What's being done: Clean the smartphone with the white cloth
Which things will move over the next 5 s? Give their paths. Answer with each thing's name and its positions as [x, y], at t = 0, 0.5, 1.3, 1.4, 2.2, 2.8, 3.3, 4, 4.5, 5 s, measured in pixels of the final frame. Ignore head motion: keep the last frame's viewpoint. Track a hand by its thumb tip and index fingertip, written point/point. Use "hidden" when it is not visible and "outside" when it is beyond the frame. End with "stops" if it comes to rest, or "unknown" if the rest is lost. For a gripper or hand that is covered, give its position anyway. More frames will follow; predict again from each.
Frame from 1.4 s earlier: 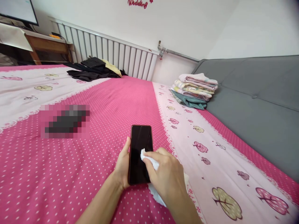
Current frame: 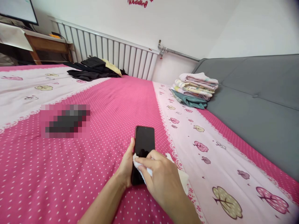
black smartphone with reddish edge: [143, 154] [135, 148] [142, 155] [144, 158] [141, 156] [136, 151] stops
white cloth: [164, 170] [174, 171] [162, 177] [164, 175] [162, 176] [175, 175] [181, 180] [181, 180] [170, 179] [169, 178]
left hand: [136, 140]/[151, 153] [123, 136]/[144, 141] [134, 140]/[153, 151] [136, 141]/[157, 155] [134, 139]/[152, 148] [128, 136]/[148, 147] [130, 137]/[150, 143] stops
right hand: [142, 164]/[134, 160] [147, 173]/[139, 173] [159, 149]/[154, 144] [162, 146]/[157, 140] [156, 156]/[150, 154] [147, 181]/[139, 179] [140, 169]/[132, 167] [138, 175]/[132, 175] [148, 167]/[141, 165] [147, 166]/[140, 163]

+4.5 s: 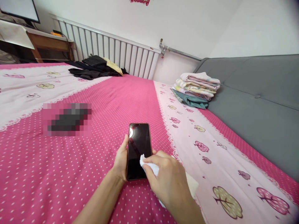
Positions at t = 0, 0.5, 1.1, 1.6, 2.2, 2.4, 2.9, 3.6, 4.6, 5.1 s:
black smartphone with reddish edge: [139, 151] [139, 151] [139, 151] [139, 151] [138, 151] [138, 151] [138, 151] [139, 151] [146, 161] [147, 167]
white cloth: [171, 177] [170, 177] [161, 177] [160, 178] [160, 178] [159, 178] [159, 178] [159, 178] [170, 177] [169, 178]
left hand: [131, 136]/[151, 145] [130, 135]/[151, 144] [130, 135]/[152, 143] [130, 135]/[152, 144] [129, 135]/[151, 146] [129, 135]/[151, 146] [129, 135]/[151, 146] [129, 135]/[151, 146] [140, 140]/[162, 160] [144, 143]/[163, 172]
right hand: [149, 165]/[142, 163] [148, 164]/[141, 161] [149, 165]/[142, 163] [149, 167]/[142, 164] [149, 167]/[142, 164] [149, 167]/[142, 164] [149, 168]/[142, 165] [149, 167]/[142, 165] [167, 144]/[163, 138] [165, 143]/[160, 137]

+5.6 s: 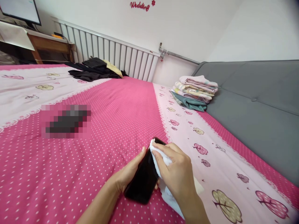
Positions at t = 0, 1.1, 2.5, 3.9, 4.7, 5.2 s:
black smartphone with reddish edge: [147, 170] [146, 170] [144, 165] [142, 162] [139, 155] [149, 165]
white cloth: [166, 184] [167, 181] [170, 181] [169, 185] [184, 179] [168, 181]
left hand: [144, 147]/[160, 174] [143, 145]/[156, 169] [139, 143]/[159, 168] [135, 141]/[156, 159] [131, 138]/[151, 151] [145, 145]/[161, 156]
right hand: [157, 150]/[152, 143] [148, 164]/[141, 159] [166, 145]/[163, 141] [155, 156]/[150, 153] [141, 182]/[134, 181] [150, 153]/[146, 149]

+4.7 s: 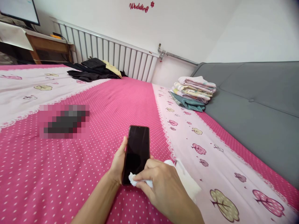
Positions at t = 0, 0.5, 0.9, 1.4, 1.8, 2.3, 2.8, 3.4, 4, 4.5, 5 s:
black smartphone with reddish edge: [137, 155] [147, 165] [148, 173] [143, 162] [137, 154] [138, 158] [142, 172] [138, 159] [144, 163] [144, 167] [137, 156]
white cloth: [181, 179] [166, 181] [169, 184] [182, 179] [180, 178] [167, 187] [170, 182] [181, 179] [169, 182] [170, 181] [167, 186]
left hand: [129, 138]/[149, 151] [143, 145]/[160, 156] [147, 149]/[163, 179] [139, 143]/[152, 158] [128, 137]/[147, 150] [132, 139]/[150, 149] [140, 145]/[159, 174] [134, 140]/[150, 152] [140, 143]/[156, 157] [142, 144]/[161, 170] [131, 139]/[148, 149]
right hand: [140, 181]/[132, 181] [148, 153]/[144, 149] [164, 143]/[162, 137] [141, 161]/[135, 156] [134, 180]/[126, 178] [148, 160]/[143, 157] [164, 144]/[161, 139] [138, 169]/[132, 166] [145, 157]/[140, 153] [163, 143]/[160, 139] [150, 158]/[144, 155]

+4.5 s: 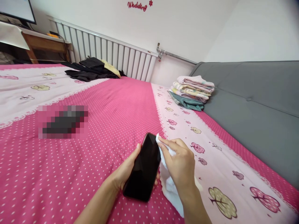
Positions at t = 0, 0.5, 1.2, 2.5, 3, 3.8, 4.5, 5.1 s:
black smartphone with reddish edge: [143, 167] [136, 155] [137, 153] [144, 162] [141, 159] stops
white cloth: [169, 180] [166, 185] [180, 176] [168, 179] [167, 181] stops
left hand: [141, 144]/[160, 169] [130, 139]/[147, 149] [128, 139]/[147, 148] [138, 142]/[159, 163] [133, 141]/[156, 155] [133, 140]/[154, 155] stops
right hand: [162, 143]/[159, 138] [149, 158]/[144, 154] [133, 179]/[126, 178] [163, 143]/[162, 139] [157, 150]/[154, 147] [157, 151]/[152, 148] [156, 153]/[151, 151] [156, 153]/[151, 151]

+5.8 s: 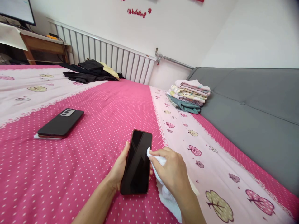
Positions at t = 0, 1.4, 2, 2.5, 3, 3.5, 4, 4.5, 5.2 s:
black smartphone with reddish edge: [137, 162] [132, 158] [118, 203] outside stops
white cloth: [164, 186] [176, 186] [179, 213] outside outside outside outside outside [188, 223]
left hand: [131, 144]/[151, 158] [126, 141]/[139, 153] [113, 175]/[124, 197] outside unknown
right hand: [154, 157]/[150, 154] [144, 169]/[141, 165] outside/[127, 222] outside outside outside outside outside outside/[140, 220]

